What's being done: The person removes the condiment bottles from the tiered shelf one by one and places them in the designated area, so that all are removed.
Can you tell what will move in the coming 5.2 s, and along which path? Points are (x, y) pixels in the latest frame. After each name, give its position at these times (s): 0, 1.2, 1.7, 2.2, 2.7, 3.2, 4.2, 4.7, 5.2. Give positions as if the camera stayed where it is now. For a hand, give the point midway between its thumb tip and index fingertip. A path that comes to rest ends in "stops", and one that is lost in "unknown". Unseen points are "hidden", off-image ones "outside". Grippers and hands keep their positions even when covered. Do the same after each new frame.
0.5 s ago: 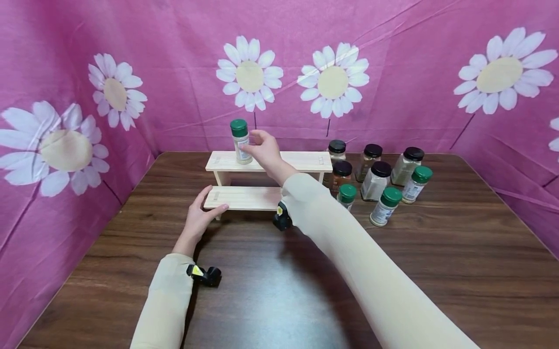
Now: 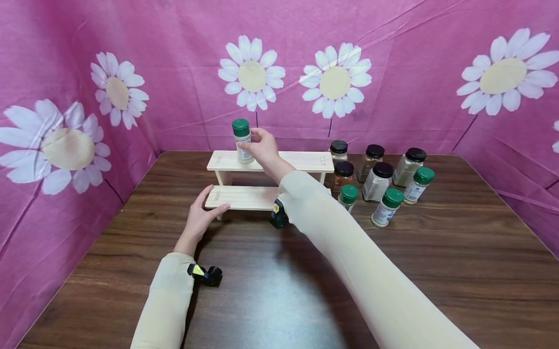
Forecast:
green-capped spice bottle: (243, 142) (248, 142) (258, 135) (277, 134) (303, 135) (332, 136) (392, 152) (430, 166) (441, 179)
right hand: (245, 135) (249, 135) (260, 130) (281, 129) (308, 131) (337, 133) (402, 146) (442, 162) (453, 178)

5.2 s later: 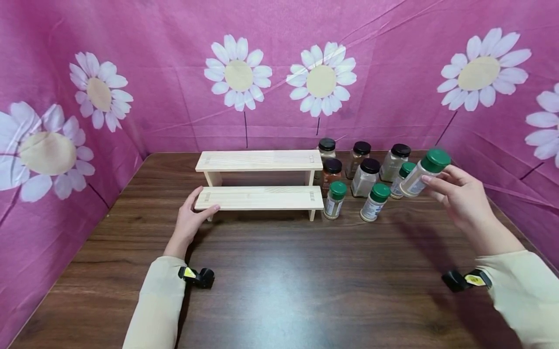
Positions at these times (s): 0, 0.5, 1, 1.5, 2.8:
green-capped spice bottle: (425, 173) (425, 186) (422, 195) (420, 199) (419, 204)
right hand: (435, 172) (439, 186) (434, 195) (431, 198) (430, 204)

